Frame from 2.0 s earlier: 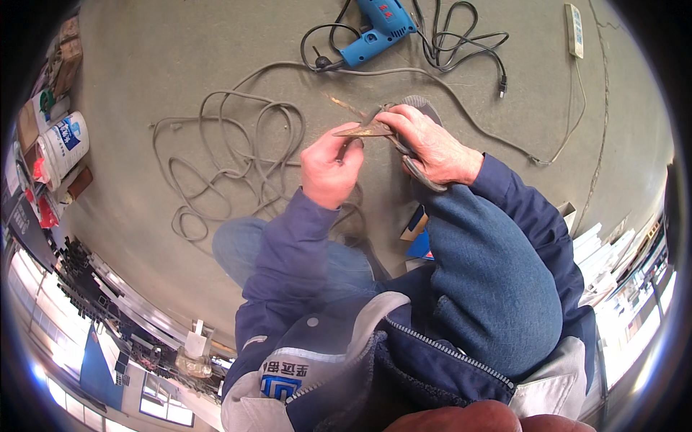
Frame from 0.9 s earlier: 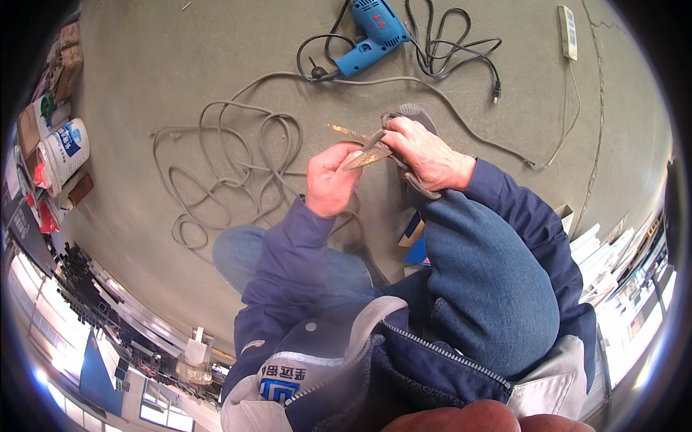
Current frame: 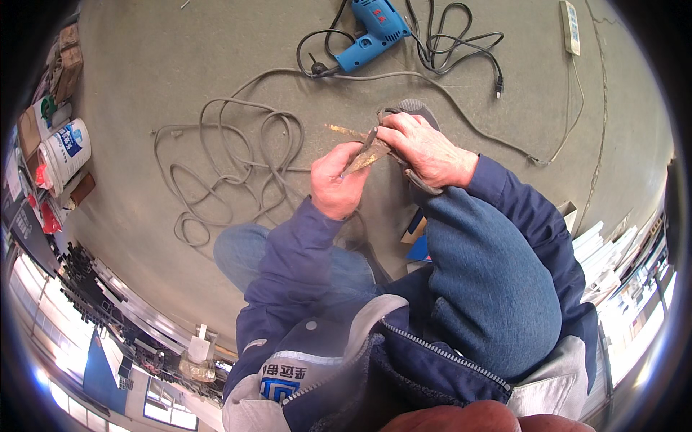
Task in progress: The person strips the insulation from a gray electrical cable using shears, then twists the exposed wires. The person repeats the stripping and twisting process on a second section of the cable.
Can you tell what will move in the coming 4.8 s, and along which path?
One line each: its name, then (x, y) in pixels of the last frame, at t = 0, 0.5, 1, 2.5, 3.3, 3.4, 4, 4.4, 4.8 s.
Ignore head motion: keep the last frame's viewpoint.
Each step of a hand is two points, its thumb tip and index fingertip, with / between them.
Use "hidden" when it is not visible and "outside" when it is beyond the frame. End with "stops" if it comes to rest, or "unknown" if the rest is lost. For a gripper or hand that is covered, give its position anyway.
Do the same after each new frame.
large metal shears: (379, 148) (380, 149) (379, 150) (391, 162) (364, 133) (364, 130) (369, 122) (366, 127) (369, 131)
gray electrical cable: (360, 152) (363, 149) (365, 148) (360, 151) (342, 129) (343, 127) (358, 124) (355, 130) (356, 135)
left hand: (368, 159)/(365, 147) (365, 158)/(365, 148) (361, 160)/(368, 154) (350, 159)/(368, 172) (341, 139)/(339, 132) (344, 138)/(341, 132) (359, 132)/(356, 125) (360, 134)/(357, 129) (362, 139)/(360, 136)
right hand: (393, 156)/(376, 136) (393, 159)/(377, 138) (394, 162)/(377, 141) (406, 182)/(373, 158) (384, 147)/(364, 117) (381, 144)/(363, 115) (387, 133)/(370, 97) (383, 141)/(365, 103) (388, 137)/(366, 102)

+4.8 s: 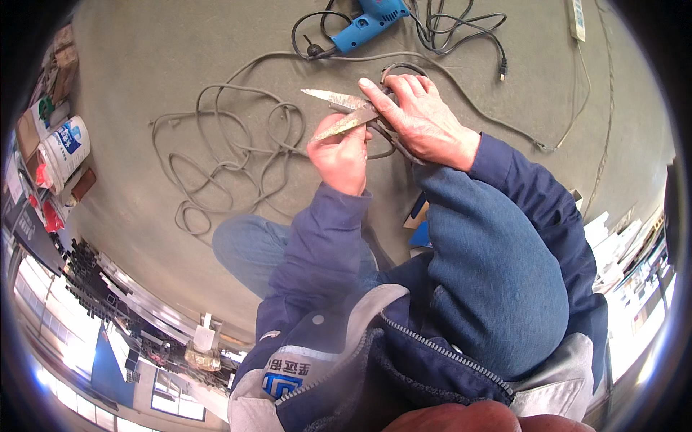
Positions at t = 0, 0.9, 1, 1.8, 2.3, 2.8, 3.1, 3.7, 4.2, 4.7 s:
right hand: (387, 118)/(363, 81) (389, 125)/(362, 88) (388, 125)/(363, 89) (384, 124)/(363, 97) (386, 125)/(367, 98) (391, 127)/(368, 97) (387, 121)/(362, 93) (383, 125)/(359, 95) (383, 127)/(359, 95) (381, 128)/(362, 100)

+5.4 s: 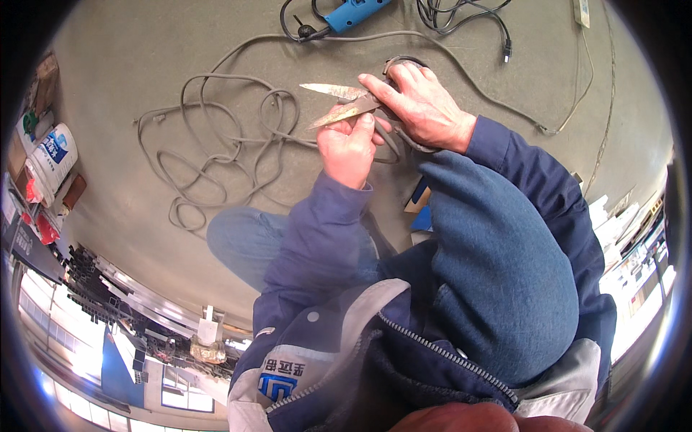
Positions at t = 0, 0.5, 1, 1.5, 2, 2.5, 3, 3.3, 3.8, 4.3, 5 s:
large metal shears: (369, 102) (372, 103) (373, 110) (373, 146) (376, 92) (328, 104) (334, 101) (339, 104) (343, 112) (350, 101) (362, 81)
gray electrical cable: (359, 111) (354, 114) (354, 122) (339, 164) (309, 154) (295, 121) (320, 111) (319, 114) (322, 122) (323, 116) (310, 110)
left hand: (371, 112)/(372, 102) (362, 120)/(367, 106) (351, 131)/(363, 126) (333, 183)/(350, 170) (302, 165)/(316, 166) (293, 133)/(294, 116) (327, 116)/(332, 110) (329, 118)/(329, 110) (328, 123)/(326, 113) (326, 124)/(320, 114) (313, 116)/(314, 105)
right hand: (388, 108)/(367, 78) (390, 112)/(369, 85) (397, 127)/(368, 99) (412, 157)/(370, 136) (391, 107)/(377, 84) (354, 118)/(317, 87) (360, 112)/(322, 74) (361, 118)/(330, 81) (364, 124)/(337, 96) (372, 126)/(343, 94) (371, 104)/(362, 78)

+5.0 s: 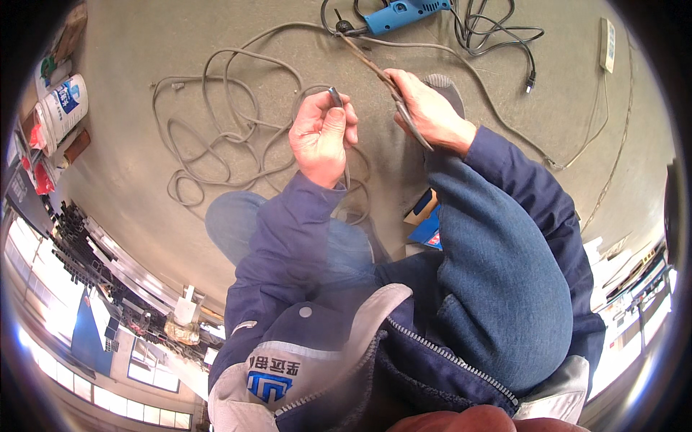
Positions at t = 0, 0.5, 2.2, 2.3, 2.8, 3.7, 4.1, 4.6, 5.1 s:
large metal shears: (389, 85) (388, 89) (375, 71) (374, 71) (370, 67) (357, 83) (357, 89) (361, 89) (364, 90)
gray electrical cable: (337, 102) (338, 102) (326, 105) (324, 104) (294, 95) (319, 83) (331, 85) (339, 85) (342, 87)
left hand: (340, 107)/(342, 98) (339, 109)/(338, 96) (316, 106)/(328, 103) (313, 106)/(324, 104) (283, 98)/(294, 92) (320, 89)/(325, 84) (335, 89)/(330, 86) (350, 90)/(339, 85) (356, 95)/(341, 85)
right hand: (394, 109)/(389, 82) (393, 117)/(377, 79) (395, 100)/(372, 76) (394, 99)/(371, 75) (391, 82)/(375, 59) (397, 118)/(366, 65) (391, 124)/(361, 72) (380, 113)/(361, 70) (376, 114)/(360, 67)

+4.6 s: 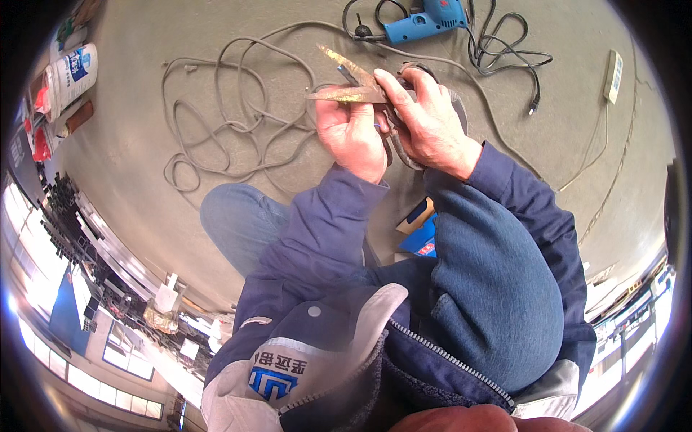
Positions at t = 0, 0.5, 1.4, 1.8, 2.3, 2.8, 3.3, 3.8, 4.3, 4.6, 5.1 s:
large metal shears: (375, 93) (378, 94) (381, 94) (395, 102) (408, 99) (382, 86) (383, 89) (380, 95) (384, 99) (389, 104) (398, 122)
gray electrical cable: (355, 85) (358, 88) (361, 88) (367, 93) (378, 106) (359, 91) (360, 85) (354, 90) (353, 94) (364, 102) (367, 118)
left hand: (365, 92)/(355, 86) (370, 97)/(358, 85) (367, 96)/(366, 87) (363, 101)/(366, 100) (365, 110)/(374, 108) (356, 89)/(352, 84) (362, 91)/(355, 85) (360, 97)/(351, 88) (359, 101)/(351, 92) (360, 108)/(359, 98) (356, 119)/(359, 116)
right hand: (389, 118)/(378, 75) (385, 118)/(378, 71) (396, 112)/(380, 75) (412, 121)/(383, 86) (431, 131)/(388, 99) (404, 105)/(382, 62) (400, 108)/(384, 65) (396, 114)/(378, 73) (402, 120)/(381, 80) (414, 133)/(386, 89) (423, 155)/(391, 116)

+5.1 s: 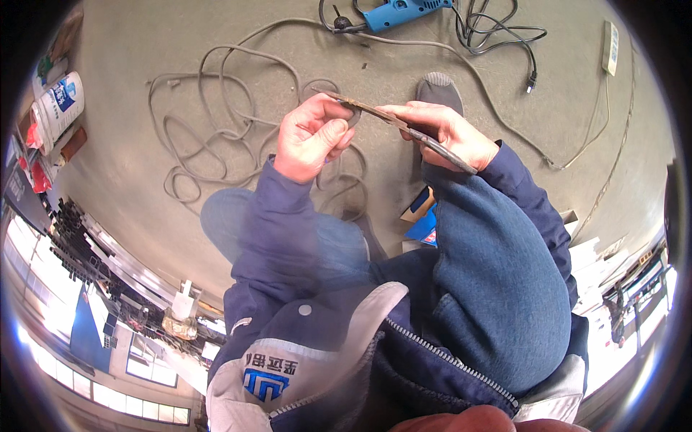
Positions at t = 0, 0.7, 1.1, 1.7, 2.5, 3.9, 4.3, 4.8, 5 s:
large metal shears: (387, 117) (429, 90) (374, 109) (378, 117) (387, 87) (141, 367) (171, 406) (155, 390) (158, 384)
gray electrical cable: (354, 117) (314, 131) (343, 117) (349, 133) (331, 83) (155, 333) (147, 399) (134, 369) (133, 365)
left hand: (341, 120)/(345, 114) (305, 139)/(316, 130) (340, 132)/(341, 118) (346, 139)/(347, 119) (338, 76)/(341, 78) (138, 333)/(105, 309) (158, 413)/(149, 400) (143, 376)/(140, 368) (145, 378)/(140, 363)
right hand: (417, 149)/(379, 111) (448, 134)/(419, 77) (397, 115)/(369, 80) (397, 130)/(370, 92) (403, 117)/(381, 70) (255, 353)/(111, 399) (251, 396)/outside (225, 381)/(112, 430) (236, 380)/(111, 416)

